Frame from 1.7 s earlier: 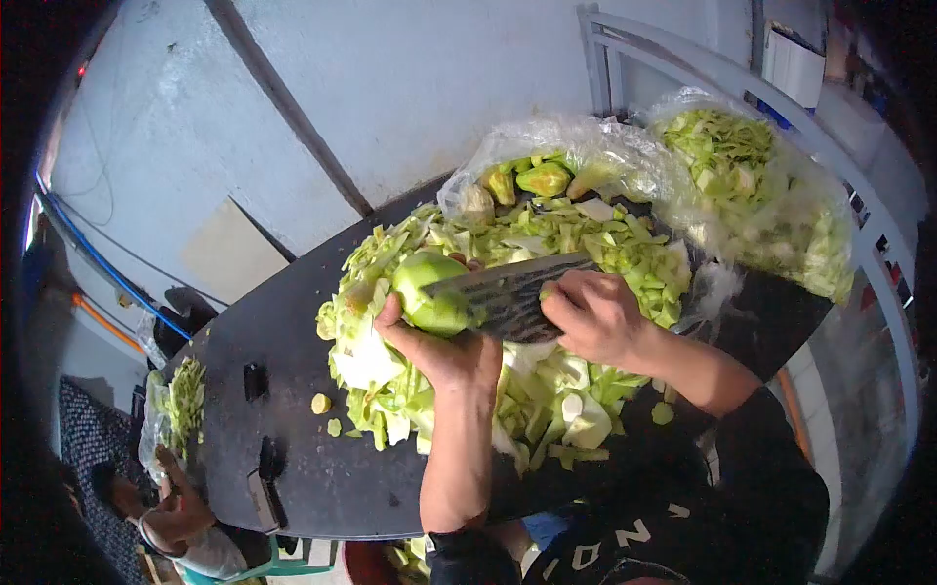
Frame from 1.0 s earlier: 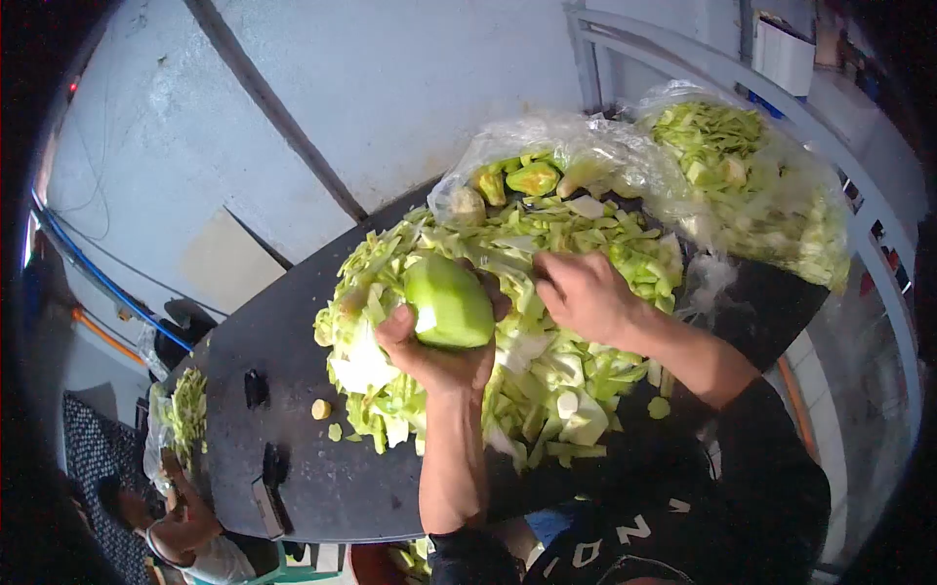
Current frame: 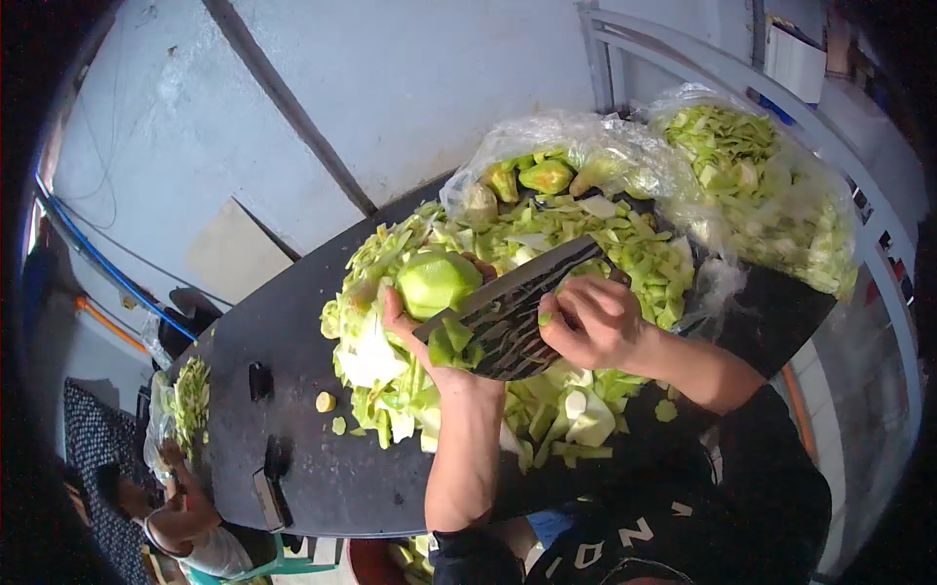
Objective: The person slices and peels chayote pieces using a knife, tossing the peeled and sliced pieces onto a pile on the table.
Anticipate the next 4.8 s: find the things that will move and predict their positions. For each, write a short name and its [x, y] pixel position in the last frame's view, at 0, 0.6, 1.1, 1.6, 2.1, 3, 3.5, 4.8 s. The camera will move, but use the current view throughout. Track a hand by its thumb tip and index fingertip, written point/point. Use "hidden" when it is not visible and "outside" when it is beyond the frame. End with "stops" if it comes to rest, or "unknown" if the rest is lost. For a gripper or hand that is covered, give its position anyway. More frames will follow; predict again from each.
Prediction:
peeled green chayote: [439, 288] [444, 290] [442, 288] [437, 291] [448, 296] [454, 311] [442, 282] [430, 285]
left hand: [379, 295]/[436, 257] [391, 300]/[440, 260] [390, 298]/[439, 258] [382, 303]/[422, 259] [389, 309]/[438, 255] [379, 314]/[428, 268] [381, 282]/[440, 255] [372, 290]/[417, 254]
right hand: [558, 316]/[554, 308] [557, 321]/[555, 309] [565, 320]/[557, 309] [562, 320]/[558, 309] [570, 332]/[568, 318] [570, 315]/[569, 304] [556, 308]/[555, 305] [562, 297]/[556, 287]

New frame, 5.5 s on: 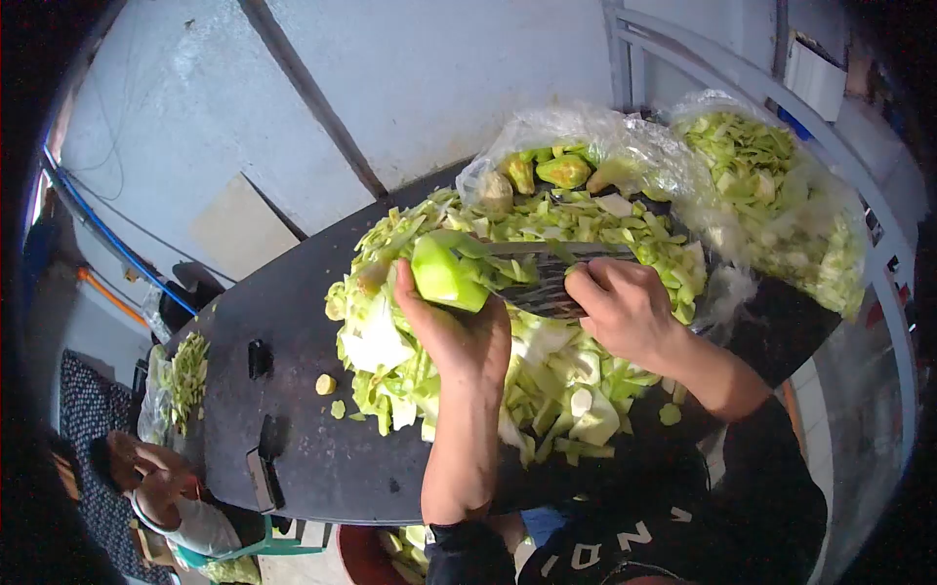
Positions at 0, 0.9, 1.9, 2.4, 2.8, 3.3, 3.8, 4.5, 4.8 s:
peeled green chayote: [448, 272] [465, 281] [468, 268] [467, 275] [479, 278] [466, 268] [471, 268] stops
cleaver with dark striped blade: [536, 275] [537, 246] [528, 300] [534, 284] [545, 273] [528, 300] [532, 295] [536, 249] [530, 298]
left hand: [392, 264]/[443, 234] [410, 257]/[455, 223] [409, 270]/[470, 243] [416, 265]/[463, 235] [422, 263]/[470, 233] [419, 266]/[470, 241] [419, 261]/[463, 232] [423, 253]/[461, 225] [423, 261]/[478, 240]
right hand: [581, 295]/[579, 286] [592, 273]/[588, 264] [578, 303]/[578, 300] [587, 297]/[580, 292] [583, 284]/[583, 279] [580, 303]/[580, 301] [586, 305]/[581, 295] [583, 280]/[580, 259] [582, 301]/[583, 299]

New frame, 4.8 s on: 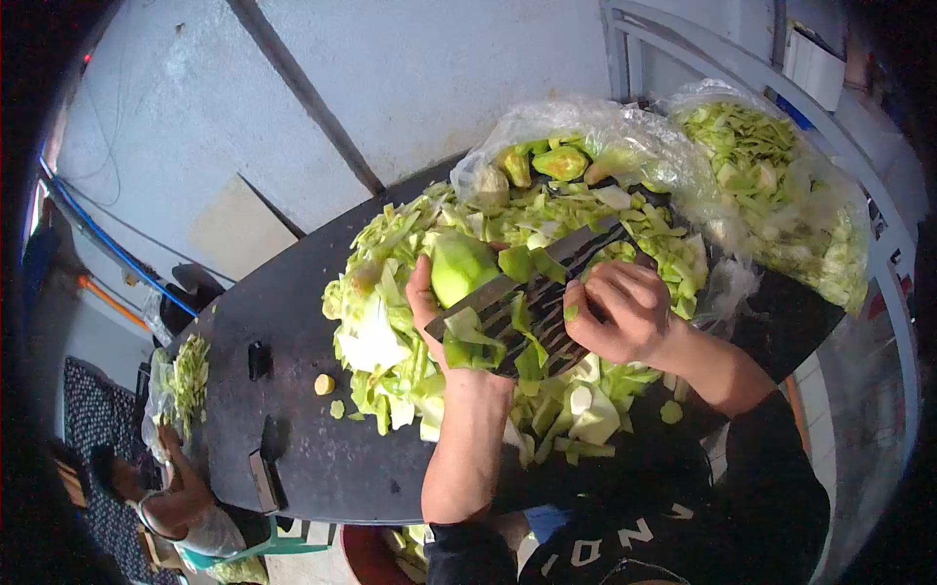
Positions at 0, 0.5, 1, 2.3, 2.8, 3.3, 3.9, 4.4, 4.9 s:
peeled green chayote: [464, 272] [474, 292] [479, 296] [462, 277] [468, 288] [474, 282] [472, 294] [474, 300] [450, 278]
cleaver with dark striped blade: [524, 298] [536, 256] [541, 275] [524, 303] [528, 292] [531, 308] [532, 254] [534, 253] [523, 302]
left hand: [412, 263]/[469, 239] [417, 261]/[461, 238] [428, 263]/[476, 235] [405, 274]/[474, 250] [417, 278]/[460, 251] [428, 280]/[474, 249] [412, 285]/[469, 239] [410, 286]/[474, 241] [403, 277]/[458, 248]
right hand: [578, 301]/[578, 299] [584, 271]/[578, 260] [587, 288]/[590, 280] [580, 302]/[577, 297] [583, 299]/[581, 294] [581, 313]/[581, 309] [575, 278]/[574, 257] [576, 277]/[575, 255] [575, 306]/[573, 298]

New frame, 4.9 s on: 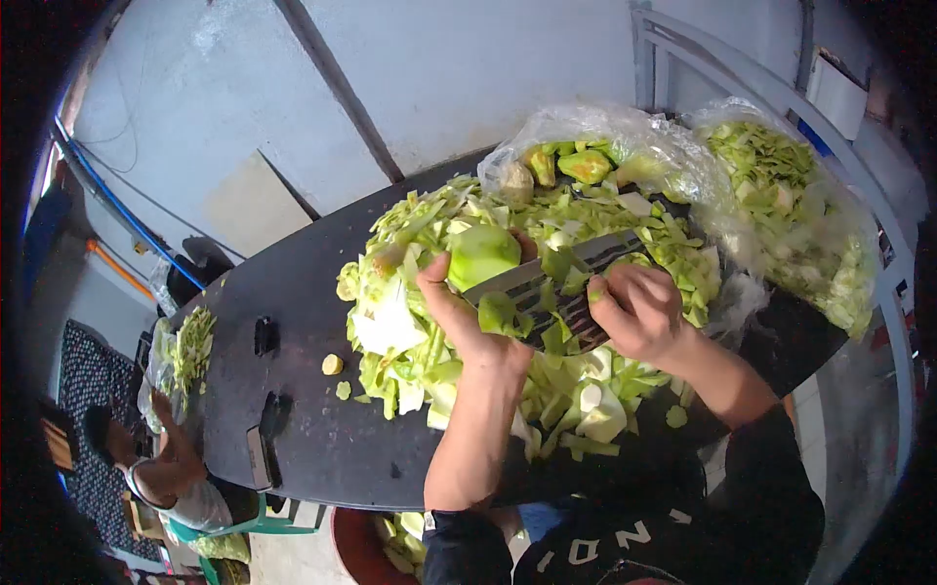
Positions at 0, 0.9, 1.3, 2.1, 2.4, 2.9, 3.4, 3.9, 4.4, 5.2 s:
cleaver with dark striped blade: [550, 292] [546, 303] [548, 285] [548, 296] [555, 237] [548, 297] [543, 300] [545, 302] [558, 272] [560, 270]
left hand: [437, 256]/[492, 233] [443, 260]/[499, 242] [430, 260]/[486, 230] [434, 262]/[490, 233] [427, 258]/[470, 230] [444, 258]/[503, 235] [438, 261]/[492, 232] [442, 263]/[500, 237] [428, 260]/[476, 227] [460, 237]/[490, 221]
right hand: [600, 300]/[599, 292] [597, 309]/[594, 302] [596, 295]/[597, 284] [599, 309]/[597, 299] [606, 266]/[605, 260] [598, 313]/[595, 301] [597, 316]/[594, 298] [602, 321]/[601, 310] [598, 286]/[595, 279] [602, 284]/[602, 277]

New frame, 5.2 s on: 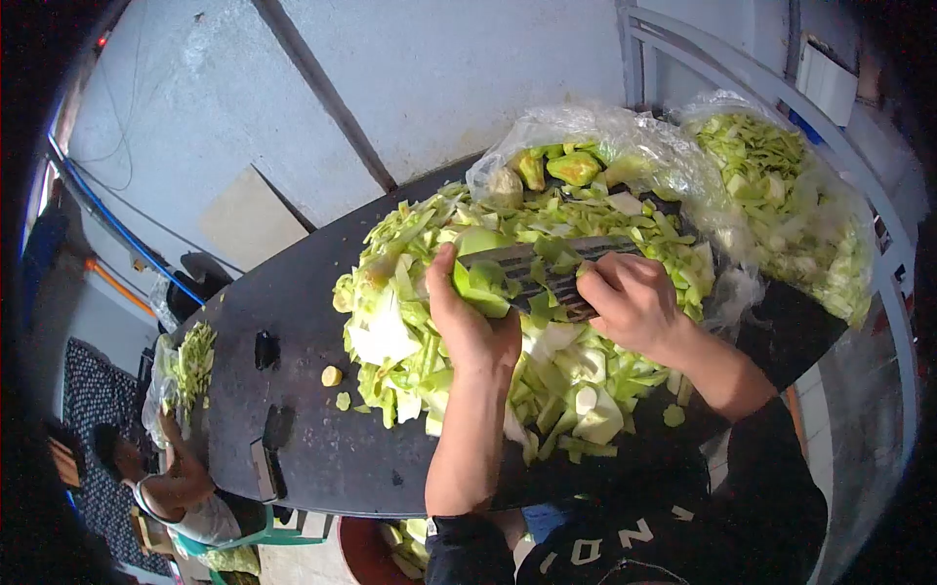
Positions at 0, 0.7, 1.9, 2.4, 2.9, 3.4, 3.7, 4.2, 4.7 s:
peeled green chayote: [482, 269] [478, 250] [471, 257] [474, 264] [484, 260] [477, 262] [481, 269] [474, 268] [471, 264]
cleaver with dark striped blade: [545, 276] [541, 281] [543, 275] [546, 270] [546, 285] [545, 292] [553, 270] [546, 279] [555, 237]
left hand: [444, 249]/[474, 231] [441, 241]/[482, 223] [433, 243]/[476, 222] [431, 249]/[473, 236] [434, 249]/[487, 229] [424, 254]/[478, 230] [427, 256]/[476, 229] [423, 254]/[477, 224] [421, 244]/[480, 219]
right hand: [589, 289]/[587, 281] [588, 287]/[588, 281] [592, 289]/[588, 278] [596, 287]/[592, 279] [597, 296]/[601, 280] [601, 302]/[600, 290] [597, 289]/[596, 275] [598, 292]/[598, 283] [599, 274]/[602, 251]

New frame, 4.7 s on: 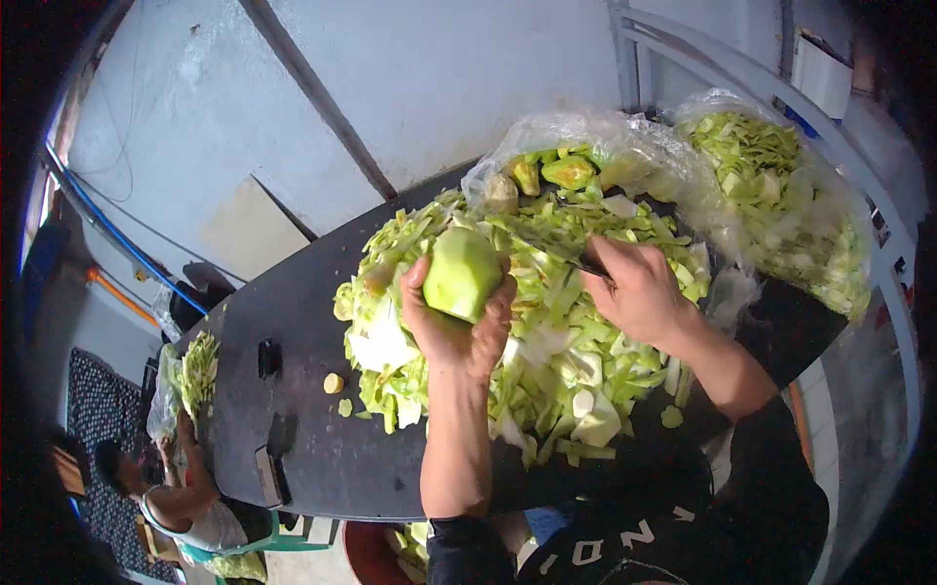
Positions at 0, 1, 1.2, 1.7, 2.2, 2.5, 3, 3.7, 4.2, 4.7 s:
peeled green chayote: [461, 273] [508, 322] [520, 327] [528, 328] [543, 362] [566, 379] [569, 385] [567, 406] [561, 417] hidden
cleaver with dark striped blade: [545, 244] [652, 288] [652, 304] [648, 301] [641, 295] [648, 304] [655, 314] [633, 309] stops
left hand: [412, 254]/[470, 228] [532, 338]/[509, 296] [528, 354]/[499, 306] [535, 365]/[501, 319] [559, 377]/[549, 322] [578, 392]/[560, 338] [581, 400]/[554, 344] [585, 414]/[558, 376] [577, 409]/[566, 389] [562, 386]/[547, 374]
right hand: [589, 279]/[591, 256] [667, 303]/[662, 278] [667, 317]/[661, 288] [656, 319]/[633, 286] [651, 318]/[623, 283] [659, 324]/[635, 293] [666, 331]/[650, 298] stops

